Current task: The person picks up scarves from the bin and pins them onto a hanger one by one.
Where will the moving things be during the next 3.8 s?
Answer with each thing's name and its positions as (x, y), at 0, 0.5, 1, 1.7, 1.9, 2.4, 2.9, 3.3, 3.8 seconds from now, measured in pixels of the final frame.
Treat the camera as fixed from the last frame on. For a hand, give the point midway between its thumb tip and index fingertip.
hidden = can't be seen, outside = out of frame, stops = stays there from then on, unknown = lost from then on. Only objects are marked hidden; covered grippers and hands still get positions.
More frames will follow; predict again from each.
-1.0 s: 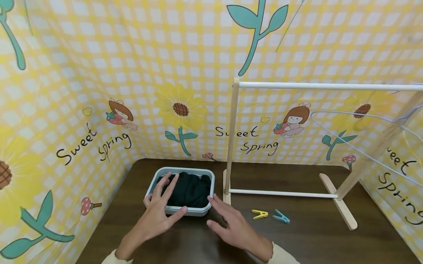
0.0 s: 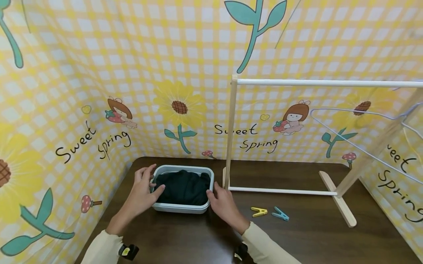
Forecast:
dark green scarf: (183, 187) (183, 187) (183, 187) (183, 187) (183, 187) (192, 188) stops
left hand: (154, 174) (154, 175) (155, 176) (160, 179) (163, 180) (175, 181) (167, 181) (168, 188) (166, 181)

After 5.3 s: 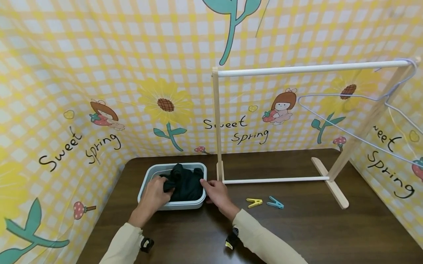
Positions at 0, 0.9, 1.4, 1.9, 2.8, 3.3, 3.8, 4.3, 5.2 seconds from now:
dark green scarf: (183, 183) (180, 184) (182, 183) (179, 183) (173, 179) (172, 179) (167, 176) (161, 174) (156, 171)
left hand: (164, 185) (159, 180) (158, 182) (152, 178) (154, 167) (149, 162) (143, 164) (136, 157) (131, 150)

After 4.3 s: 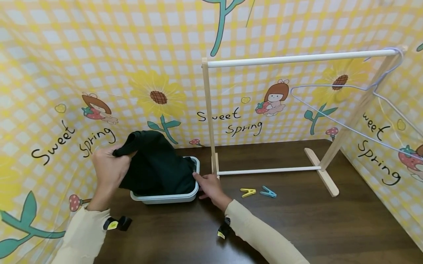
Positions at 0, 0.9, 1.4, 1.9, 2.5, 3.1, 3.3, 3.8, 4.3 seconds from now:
dark green scarf: (155, 166) (149, 164) (146, 161) (142, 159) (138, 156) (134, 154) (131, 153) (124, 147) (120, 140)
left hand: (129, 150) (124, 143) (116, 141) (111, 137) (110, 129) (106, 119) (102, 120) (93, 115) (86, 95)

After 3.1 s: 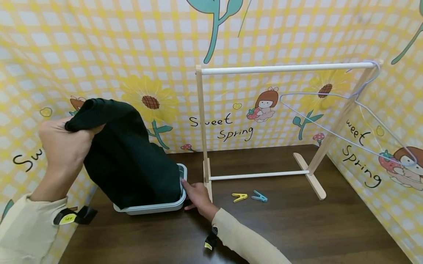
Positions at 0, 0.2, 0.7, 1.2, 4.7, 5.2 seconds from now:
dark green scarf: (126, 159) (122, 158) (116, 152) (111, 144) (150, 140) (152, 134)
left hand: (97, 123) (93, 124) (84, 119) (77, 98) (114, 90) unknown
right hand: (175, 184) (175, 184) (175, 184) (176, 184) (217, 163) (233, 159)

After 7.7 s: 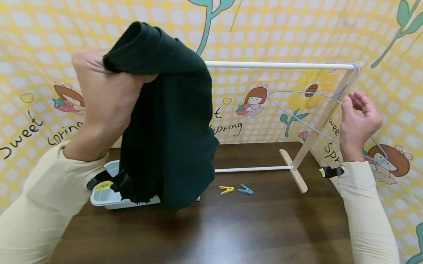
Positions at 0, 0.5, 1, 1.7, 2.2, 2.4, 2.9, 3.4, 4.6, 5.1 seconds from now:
dark green scarf: (168, 117) (171, 119) (179, 129) (181, 136) (187, 134) (191, 133) (197, 127) (196, 123) (199, 126) (202, 116)
lavender wire hanger: (332, 116) (332, 116) (329, 113) (324, 113) (321, 113) (320, 112) (320, 110) (320, 105) (293, 120) (281, 126)
left hand: (148, 64) (156, 65) (164, 77) (168, 83) (178, 82) (183, 84) (185, 80) (185, 76) (187, 76) (191, 67)
right hand: (341, 93) (334, 96) (327, 96) (317, 94) (312, 95) (311, 95) (310, 93) (314, 82) (282, 103) (272, 111)

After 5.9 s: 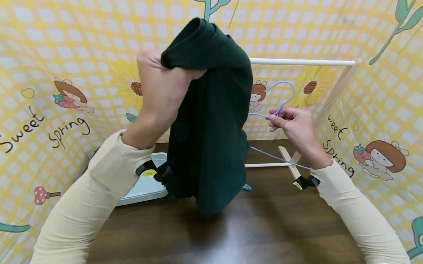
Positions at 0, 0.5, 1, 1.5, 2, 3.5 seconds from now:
dark green scarf: (211, 119) (215, 132) (219, 136) (229, 132) (237, 130) (240, 157)
left hand: (199, 63) (206, 75) (213, 82) (226, 79) (236, 77) (228, 118)

